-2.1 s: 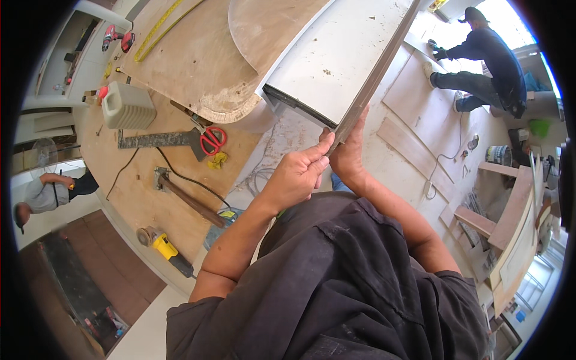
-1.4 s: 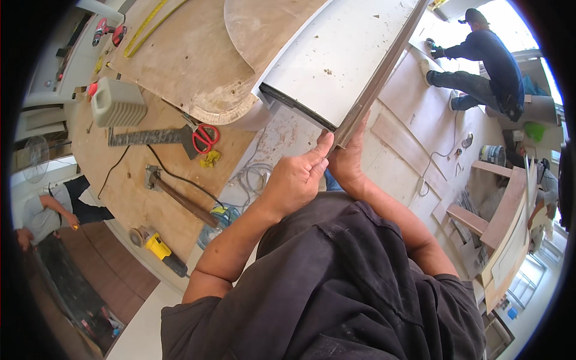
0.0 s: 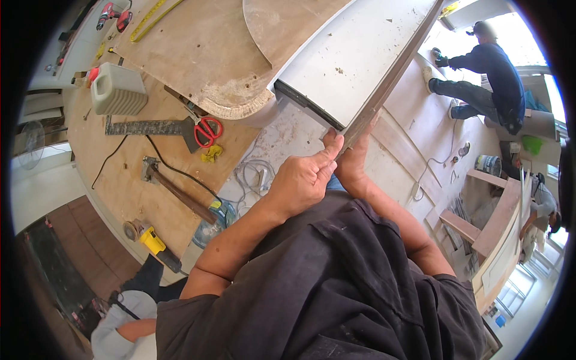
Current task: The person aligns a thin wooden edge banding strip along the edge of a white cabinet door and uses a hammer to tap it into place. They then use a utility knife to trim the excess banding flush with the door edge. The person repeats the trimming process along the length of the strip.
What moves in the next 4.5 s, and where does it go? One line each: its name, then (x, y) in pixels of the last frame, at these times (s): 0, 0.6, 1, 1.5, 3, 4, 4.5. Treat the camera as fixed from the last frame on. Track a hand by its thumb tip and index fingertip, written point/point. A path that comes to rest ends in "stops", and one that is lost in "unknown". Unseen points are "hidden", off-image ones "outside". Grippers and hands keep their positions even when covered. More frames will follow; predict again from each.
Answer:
flat metal hand file: (354, 133) (354, 129) (354, 131) (351, 130) (338, 117) (344, 129) (310, 107)
left hand: (332, 164)/(340, 138) (331, 158)/(339, 133) (329, 163)/(336, 139) (329, 162)/(335, 138) (320, 157)/(324, 128) (316, 170)/(330, 140) (294, 153)/(295, 121)
right hand: (330, 131)/(359, 112) (330, 132)/(360, 112) (330, 130)/(356, 112) (327, 132)/(364, 108) (329, 131)/(378, 103) (321, 135)/(383, 100) (340, 147)/(342, 129)

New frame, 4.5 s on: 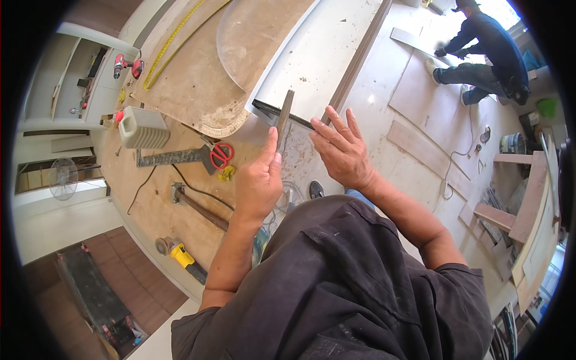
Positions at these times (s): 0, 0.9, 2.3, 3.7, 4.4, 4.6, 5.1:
flat metal hand file: (284, 117) (189, 173) (189, 172) (274, 168) (319, 143) (319, 141) (319, 137)
left hand: (278, 158)/(274, 132) (208, 169)/(204, 168) (206, 173)/(201, 175) (274, 198)/(270, 179) (318, 161)/(313, 152) (317, 156)/(312, 150) (317, 153)/(311, 149)
right hand: (322, 147)/(315, 130) (335, 139)/(340, 139) (330, 146)/(337, 145) (345, 122)/(335, 137) (341, 115)/(319, 115) (339, 116)/(317, 116) (336, 116)/(316, 118)

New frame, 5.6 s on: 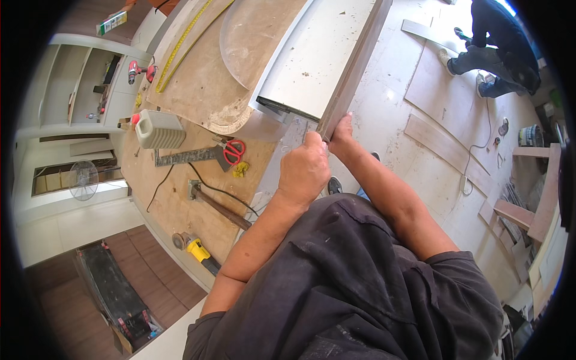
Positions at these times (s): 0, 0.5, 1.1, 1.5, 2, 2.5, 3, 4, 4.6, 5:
flat metal hand file: (325, 128) (327, 125) (328, 123) (324, 131) (327, 129) (323, 134) (323, 141) (325, 130) (325, 128) (317, 139)
left hand: (324, 145)/(316, 146) (325, 142)/(317, 145) (327, 140)/(318, 143) (325, 145)/(313, 152) (325, 144)/(314, 149) (323, 142)/(312, 147) (323, 152)/(311, 158) (323, 143)/(313, 149) (324, 142)/(314, 148) (318, 150)/(307, 155)

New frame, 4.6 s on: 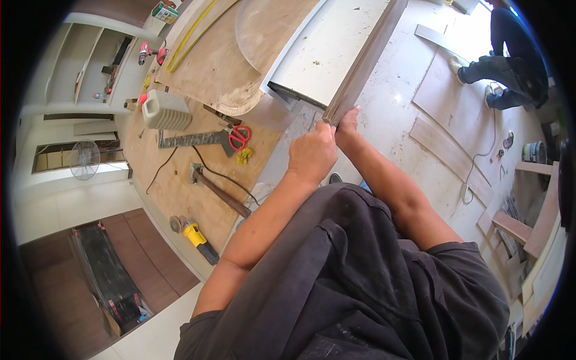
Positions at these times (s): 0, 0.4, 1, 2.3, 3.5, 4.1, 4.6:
flat metal hand file: (335, 118) (326, 128) (334, 115) (332, 125) (338, 125) (335, 128) (333, 133)
left hand: (333, 131)/(322, 137) (326, 139)/(315, 143) (333, 130)/(323, 134) (328, 139)/(319, 143) (332, 140)/(324, 142) (329, 143)/(325, 142) (327, 146)/(320, 148)

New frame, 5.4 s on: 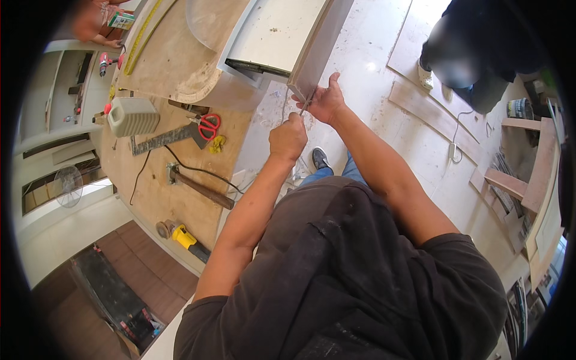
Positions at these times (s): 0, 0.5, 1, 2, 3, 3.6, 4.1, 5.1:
flat metal hand file: (305, 106) (314, 94) (308, 105) (294, 148) (228, 152) (228, 143) (263, 130) (291, 108)
left hand: (302, 120)/(295, 122) (306, 113)/(303, 112) (301, 122)/(297, 120) (292, 160)/(284, 164) (239, 156)/(241, 163) (236, 149)/(239, 157) (263, 144)/(258, 147) (290, 119)/(280, 130)
right hand: (338, 71)/(299, 82) (333, 70)/(299, 81) (330, 68)/(297, 83) (311, 101)/(309, 107) (323, 112)/(330, 104) (279, 125)/(301, 95) (318, 84)/(316, 89) (330, 69)/(307, 74)

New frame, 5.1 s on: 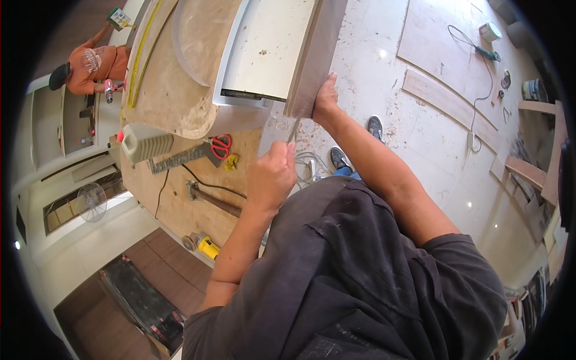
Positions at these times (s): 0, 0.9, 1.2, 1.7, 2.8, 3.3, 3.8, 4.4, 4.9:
flat metal hand file: (293, 131) (289, 125) (291, 119) (291, 121) (289, 121) (290, 123) (288, 123) (294, 109) (292, 122)
left hand: (293, 143)/(285, 155) (289, 141)/(282, 153) (293, 134)/(284, 146) (292, 134)/(284, 147) (291, 132)/(283, 145) (291, 135)/(283, 148) (289, 134)/(283, 146) (295, 125)/(288, 139) (293, 135)/(286, 146)

